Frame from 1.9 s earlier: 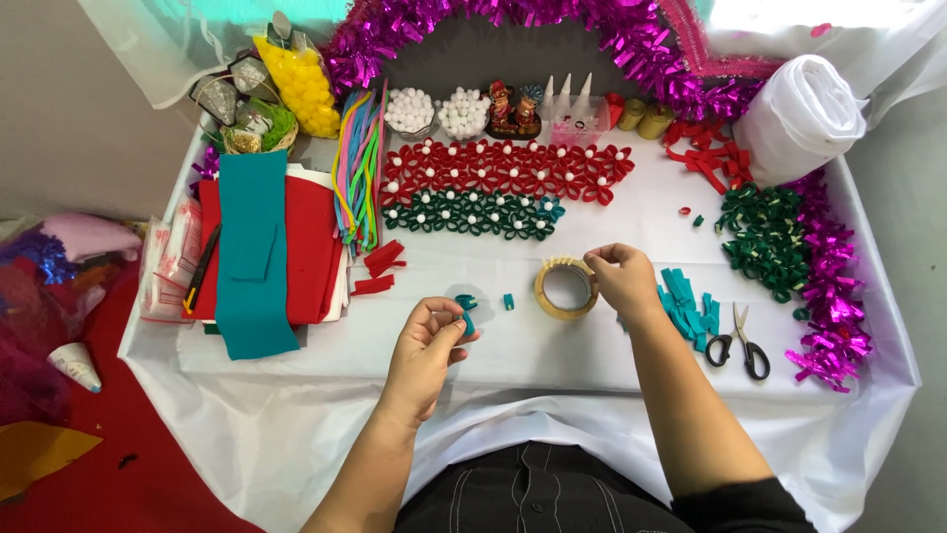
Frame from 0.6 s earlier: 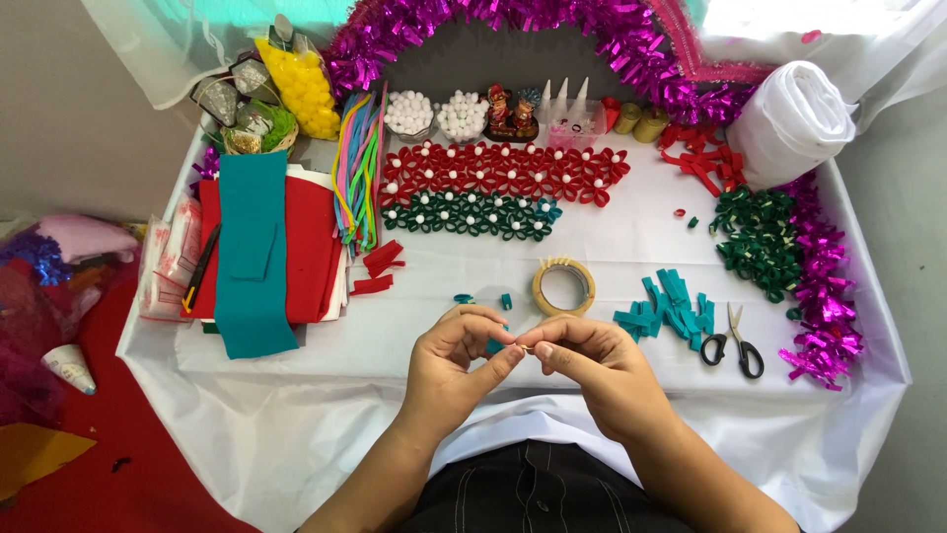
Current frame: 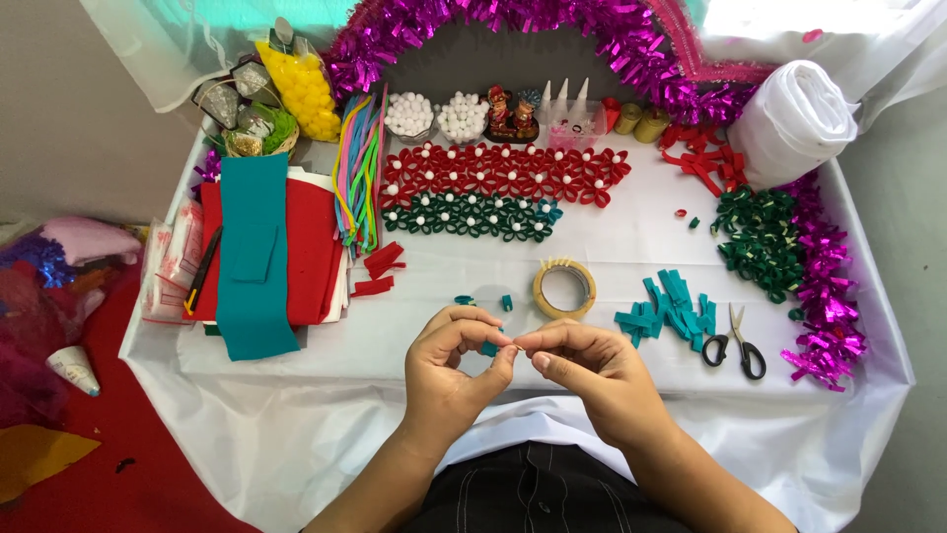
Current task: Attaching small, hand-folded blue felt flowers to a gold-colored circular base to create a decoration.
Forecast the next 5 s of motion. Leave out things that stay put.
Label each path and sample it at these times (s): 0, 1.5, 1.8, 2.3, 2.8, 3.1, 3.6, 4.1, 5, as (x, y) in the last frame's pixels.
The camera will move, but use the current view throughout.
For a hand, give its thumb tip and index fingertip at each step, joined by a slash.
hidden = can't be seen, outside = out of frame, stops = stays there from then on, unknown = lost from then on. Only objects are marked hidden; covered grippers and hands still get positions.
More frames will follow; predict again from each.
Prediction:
teal felt strip folded into a petal: (488, 348) (520, 343) (524, 346) (523, 353) (520, 351) (521, 353) (520, 351) (514, 354) (517, 360)
small piece of double-sided tape: (519, 348) (543, 347) (549, 356) (552, 359) (550, 356) (549, 356) (550, 361) stops
left hand: (514, 349)/(508, 345) (540, 353)/(535, 348) (550, 360)/(542, 352) (554, 365)/(543, 359) (545, 362)/(538, 356) (546, 362)/(537, 359) (547, 364)/(541, 355) (537, 364)/(534, 357) (539, 370)/(536, 366)
right hand: (535, 359)/(518, 345) (561, 358)/(554, 345) (557, 357)/(562, 357) (560, 357)/(561, 358) (562, 363)/(563, 352) (559, 365)/(561, 351) (558, 364)/(561, 361) (565, 375)/(563, 356) (557, 380)/(555, 363)

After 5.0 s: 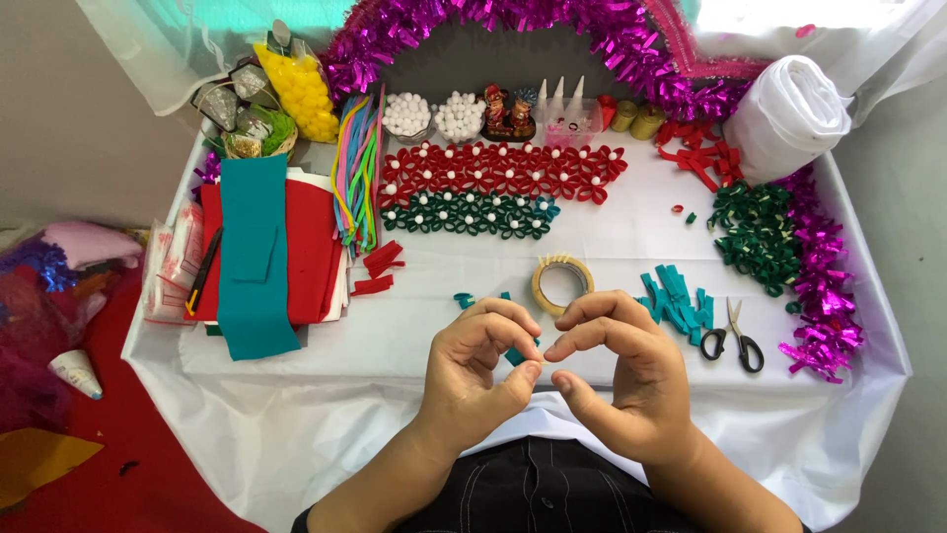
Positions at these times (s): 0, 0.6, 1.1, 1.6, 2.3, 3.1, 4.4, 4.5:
teal felt strip folded into a petal: (515, 355) (522, 357) (535, 356) (551, 359) (551, 370) (499, 329) (509, 334) (515, 336)
small folded teal felt petal: (505, 296) (505, 296) (505, 296) (505, 296) (505, 296) (505, 296) (551, 318) (566, 339)
small piece of double-sided tape: (542, 360) (565, 362) (558, 373) (562, 365) (550, 380) (492, 338) (502, 343) (508, 345)
left hand: (536, 365)/(533, 361) (545, 370)/(548, 349) (550, 370)/(531, 342) (544, 379)/(547, 358) (554, 390)/(554, 371) (490, 338)/(493, 321) (499, 346)/(501, 334) (505, 346)/(507, 334)
right hand: (554, 374)/(552, 358) (571, 360)/(578, 362) (564, 373)/(568, 377) (571, 366)/(572, 366) (556, 386)/(569, 385) (534, 297)/(537, 293) (556, 331)/(572, 320) (568, 353)/(573, 319)

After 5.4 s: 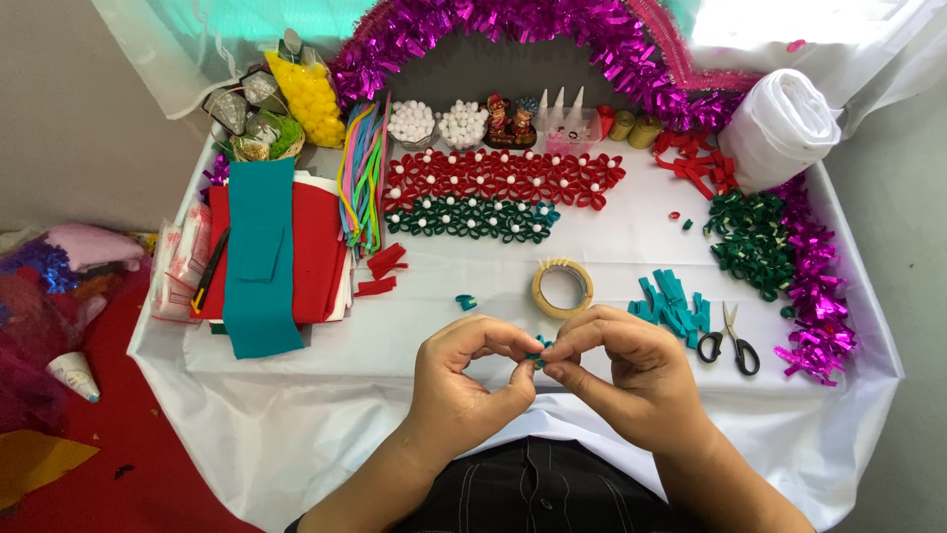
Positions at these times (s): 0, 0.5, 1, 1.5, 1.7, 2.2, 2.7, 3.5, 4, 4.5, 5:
teal felt strip folded into a petal: (537, 357) (540, 356) (537, 338) (551, 347) (550, 349) (546, 348) (537, 350) (544, 352) (549, 355) (533, 351) (504, 312)
small folded teal felt petal: (545, 348) (543, 351) (548, 346) (555, 363) (555, 367) (550, 361) (545, 365) (546, 365) (549, 365) (539, 358) hidden
left hand: (527, 367)/(536, 351) (526, 368)/(537, 352) (533, 369)/(534, 356) (548, 406)/(542, 363) (542, 389)/(541, 369) (536, 398)/(529, 338) (531, 371)/(519, 372) (539, 384)/(531, 362) (540, 379)/(534, 366) (526, 371)/(526, 359) (464, 316)/(461, 300)
right hand: (545, 367)/(550, 362) (545, 367)/(550, 362) (544, 365)/(561, 346) (548, 397)/(569, 359) (549, 404)/(571, 366) (554, 390)/(583, 368) (547, 390)/(574, 370) (551, 388)/(573, 363) (545, 388)/(567, 348) (542, 380)/(561, 343) (514, 327)/(512, 308)

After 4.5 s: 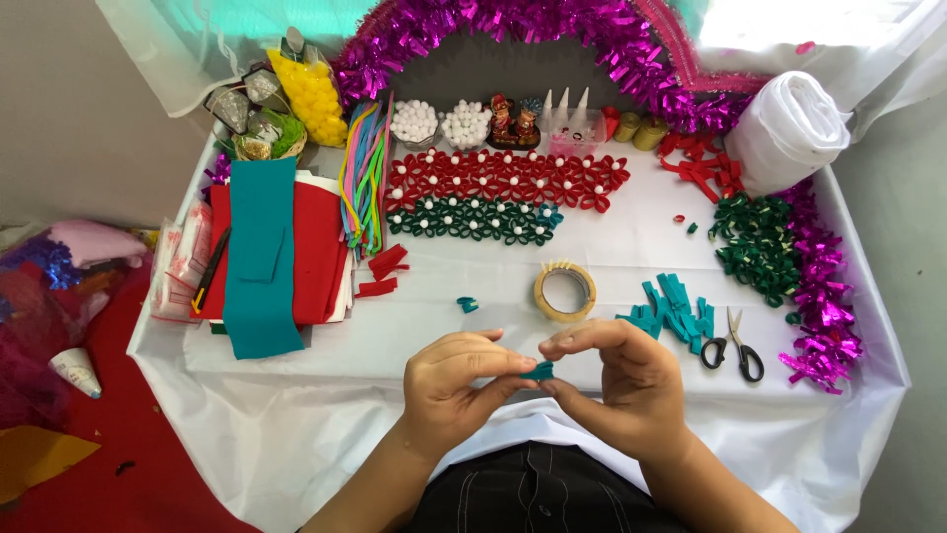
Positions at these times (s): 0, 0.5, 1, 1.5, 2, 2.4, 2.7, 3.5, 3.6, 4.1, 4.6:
teal felt strip folded into a petal: (539, 372) (507, 316) stops
small piece of double-sided tape: hidden hidden hidden (566, 265) (559, 279) (529, 338) (528, 337) (521, 356) (523, 360) (532, 390) (538, 400)
left hand: (528, 377)/(528, 366) (466, 318)/(463, 302) (475, 318)/(476, 307) (468, 320)/(467, 299) (488, 309)/(488, 297) (529, 336)/(522, 323) (530, 346)/(521, 335) (519, 362)/(510, 361) (520, 366)/(514, 364) (527, 396)/(523, 390) (535, 408)/(527, 399)
right hand: (545, 387)/(564, 350) (516, 330)/(514, 310) (547, 298)/(553, 284) (568, 270)/(569, 269) (567, 282)/(560, 278) (532, 331)/(530, 326) (534, 334)/(531, 334) (540, 356)/(534, 342) (538, 360)/(532, 346) (554, 380)/(547, 368) (550, 400)/(545, 386)

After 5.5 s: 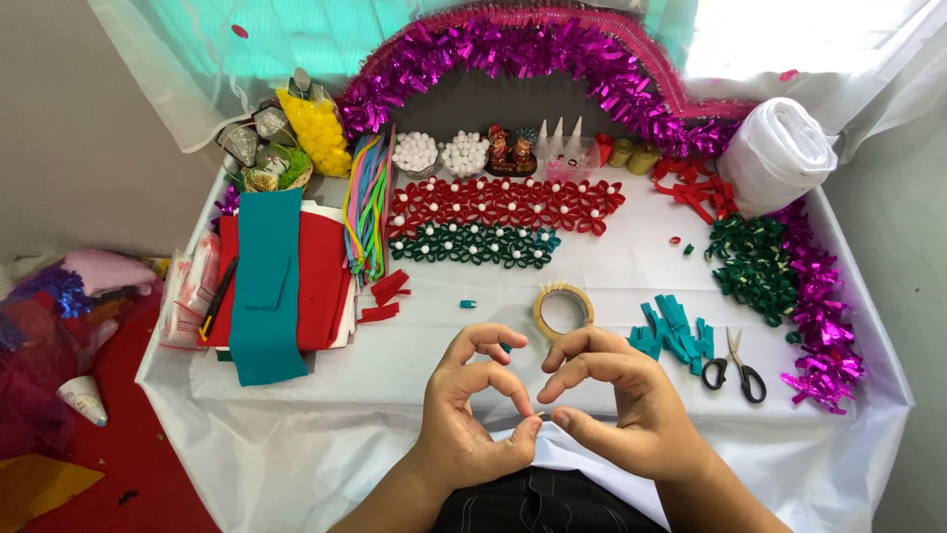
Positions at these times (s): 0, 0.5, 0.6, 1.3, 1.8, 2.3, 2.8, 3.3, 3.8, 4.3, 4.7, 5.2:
teal felt strip folded into a petal: (506, 348) (506, 348) (506, 348) (505, 354) (510, 346) (536, 360) (549, 373) (547, 391) (542, 399) (548, 377) (544, 380) (539, 380)
small piece of double-sided tape: (537, 415) (546, 414) (543, 410) (572, 360) (568, 362) (559, 372) (555, 391) (550, 406) (548, 409) (545, 391) (554, 403) (567, 419)
left hand: (535, 423)/(527, 415) (543, 421)/(533, 415) (539, 415)/(530, 407) (513, 359)/(505, 347) (517, 354)/(521, 342) (538, 381)/(533, 351) (543, 393)/(532, 376) (539, 406)/(539, 372) (537, 410)/(534, 387) (541, 405)/(526, 372) (533, 394)/(528, 383) (527, 389)/(519, 379)
right hand: (548, 412)/(546, 402) (547, 416)/(554, 416) (548, 404)/(557, 409) (581, 357)/(586, 366) (574, 359)/(582, 368) (566, 371)/(565, 376) (564, 389)/(569, 395) (560, 398)/(566, 407) (555, 401)/(558, 410) (556, 395)/(563, 398) (561, 406)/(562, 408) (579, 415)/(576, 416)

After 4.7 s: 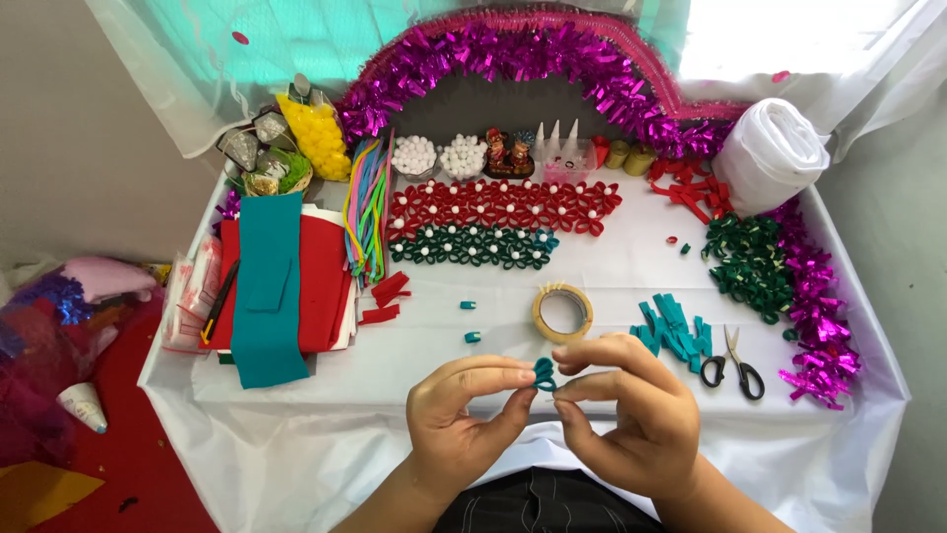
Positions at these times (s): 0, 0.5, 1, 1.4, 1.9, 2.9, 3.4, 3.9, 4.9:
teal felt strip folded into a petal: (545, 375) (540, 374) (546, 372) (551, 371) (552, 368) (537, 363) (533, 370) (520, 370) (456, 343)
small piece of double-sided tape: (555, 397) (568, 412) (545, 391) (545, 395) hidden hidden (522, 381) (511, 378) hidden
left hand: (534, 388)/(528, 377) (528, 383)/(520, 373) (539, 393)/(538, 385) (546, 392)/(542, 383) (545, 387)/(544, 378) (522, 379)/(523, 360) (528, 396)/(519, 373) (516, 393)/(508, 374) (443, 350)/(443, 342)
right hand: (562, 399)/(563, 401) (579, 407)/(576, 408) (551, 394)/(554, 394) (548, 396)/(550, 398) (551, 380)/(556, 396) (536, 372)/(561, 359) (529, 375)/(553, 362) (522, 376)/(536, 362) (477, 347)/(474, 350)

